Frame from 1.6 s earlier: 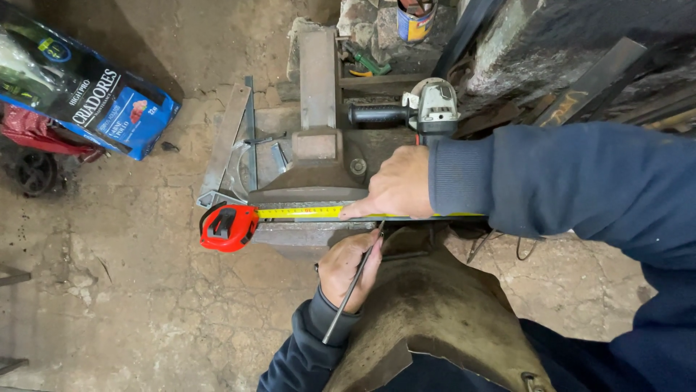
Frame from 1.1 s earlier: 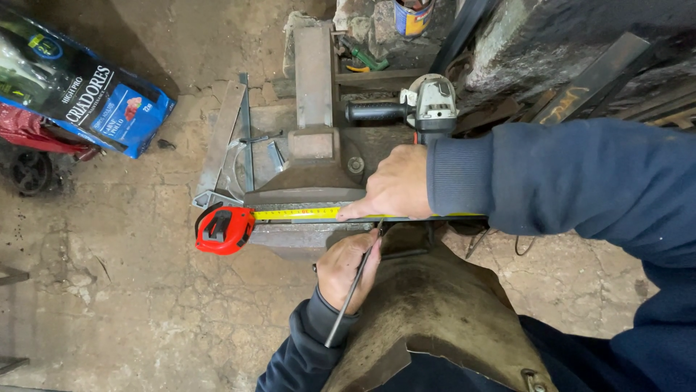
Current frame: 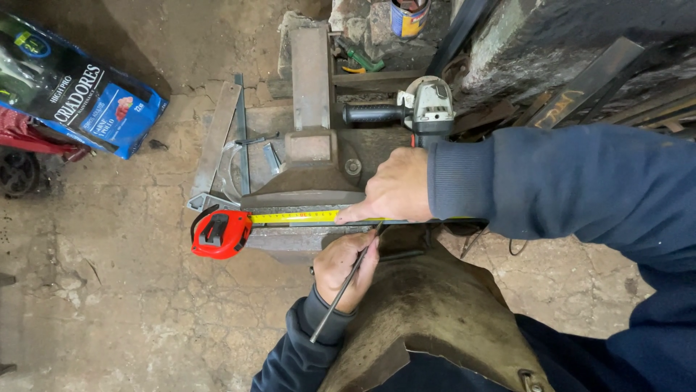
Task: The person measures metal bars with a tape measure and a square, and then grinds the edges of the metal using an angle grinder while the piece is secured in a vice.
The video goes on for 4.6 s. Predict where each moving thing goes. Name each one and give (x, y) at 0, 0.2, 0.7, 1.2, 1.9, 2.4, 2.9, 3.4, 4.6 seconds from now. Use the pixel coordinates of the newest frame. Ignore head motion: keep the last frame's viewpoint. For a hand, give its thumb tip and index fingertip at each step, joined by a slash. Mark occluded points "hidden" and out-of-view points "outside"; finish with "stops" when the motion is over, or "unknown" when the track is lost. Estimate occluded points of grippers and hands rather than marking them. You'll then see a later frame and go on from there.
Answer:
red tape measure with yellow blade: (222, 233) (221, 233) (222, 230) (229, 226) (221, 221) (221, 227) (227, 226) (227, 224) (256, 238)
thin metal scriber rod: (346, 284) (350, 286) (325, 293) (279, 322) (289, 319) (307, 313) (298, 300) (301, 288) (308, 279)
left hand: (377, 241)/(372, 236) (378, 242)/(371, 239) (362, 257)/(357, 252) (317, 283)/(314, 276) (322, 281)/(319, 272) (336, 274)/(331, 260) (329, 260)/(324, 247) (329, 248)/(326, 237) (338, 236)/(334, 229)
right hand: (381, 207)/(336, 220) (378, 206)/(335, 219) (378, 206)/(332, 217) (374, 196)/(333, 208) (366, 202)/(323, 207) (395, 207)/(318, 213) (383, 201)/(315, 210) (362, 199)/(315, 205) (361, 196)/(333, 181)

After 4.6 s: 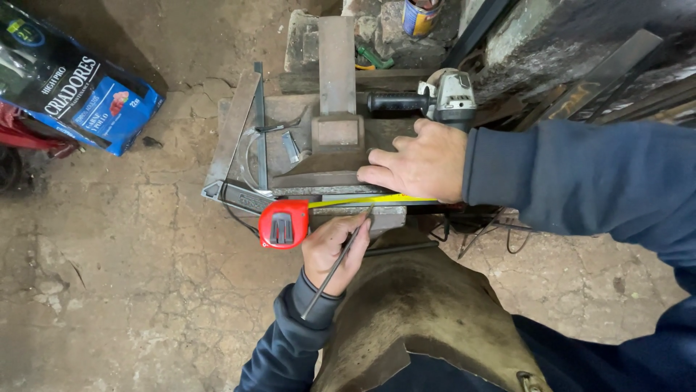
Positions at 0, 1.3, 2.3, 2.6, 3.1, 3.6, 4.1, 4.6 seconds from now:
right hand: (391, 184)/(364, 168) (386, 197)/(355, 198) (387, 196)/(356, 199) (390, 197)/(374, 196) (388, 195)/(354, 198) stops

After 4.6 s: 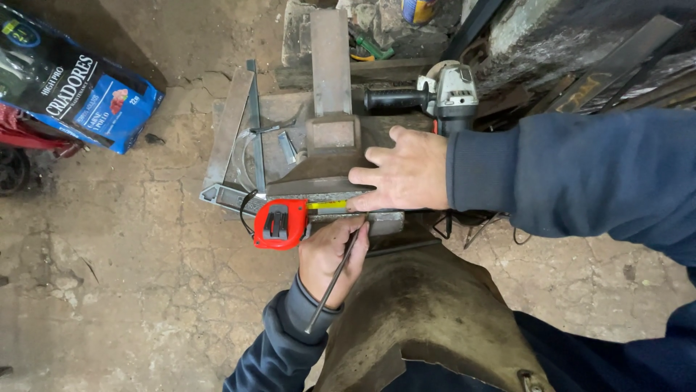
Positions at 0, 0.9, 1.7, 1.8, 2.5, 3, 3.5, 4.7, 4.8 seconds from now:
red tape measure with yellow blade: (281, 223) (288, 222) (223, 218) (222, 220) (231, 226) (229, 224) (222, 217) (231, 218) (234, 218)
thin metal scriber rod: (336, 277) (285, 254) (223, 231) (222, 233) (229, 237) (229, 236) (224, 228) (227, 229) (231, 230)
left hand: (366, 228)/(363, 221) (327, 237)/(274, 225) (244, 217)/(206, 213) (244, 218)/(205, 215) (251, 225)/(215, 218) (248, 221)/(213, 213) (243, 217)/(208, 209) (253, 227)/(214, 210) (256, 228)/(218, 210)
right hand: (390, 195)/(350, 201) (386, 198)/(349, 205) (364, 192)/(326, 193) (365, 191)/(326, 192) (382, 202)/(345, 195) (426, 218)/(358, 176) (341, 207)/(327, 205) (318, 202)/(296, 215) (318, 201)/(295, 215)

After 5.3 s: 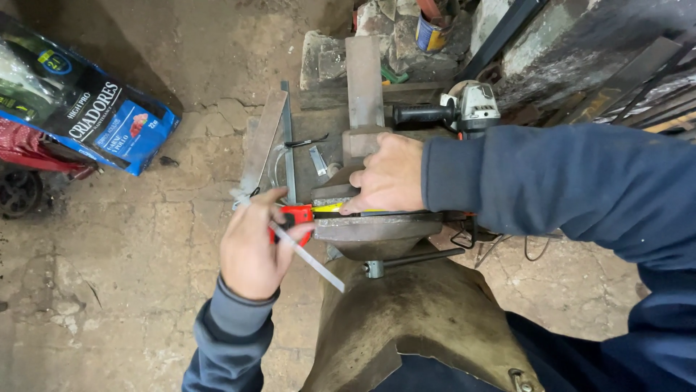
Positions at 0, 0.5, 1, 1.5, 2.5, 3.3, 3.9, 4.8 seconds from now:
red tape measure with yellow blade: (294, 222) (291, 231) (294, 231) (293, 233) stops
thin metal scriber rod: (294, 245) (327, 289) (341, 285) (342, 283) (349, 276) (335, 290) (349, 289) (368, 290)
left hand: (307, 228)/(283, 201) (356, 250)/(354, 237) (368, 244)/(365, 234) (368, 243)/(365, 233) (374, 232)/(368, 229) (369, 241)/(365, 232) (374, 242)/(370, 233) (381, 238)/(375, 232)
right hand: (371, 202)/(345, 214) (375, 212)/(351, 216) (376, 214)/(351, 219) (376, 213)/(353, 218) (378, 216)/(352, 216) stops

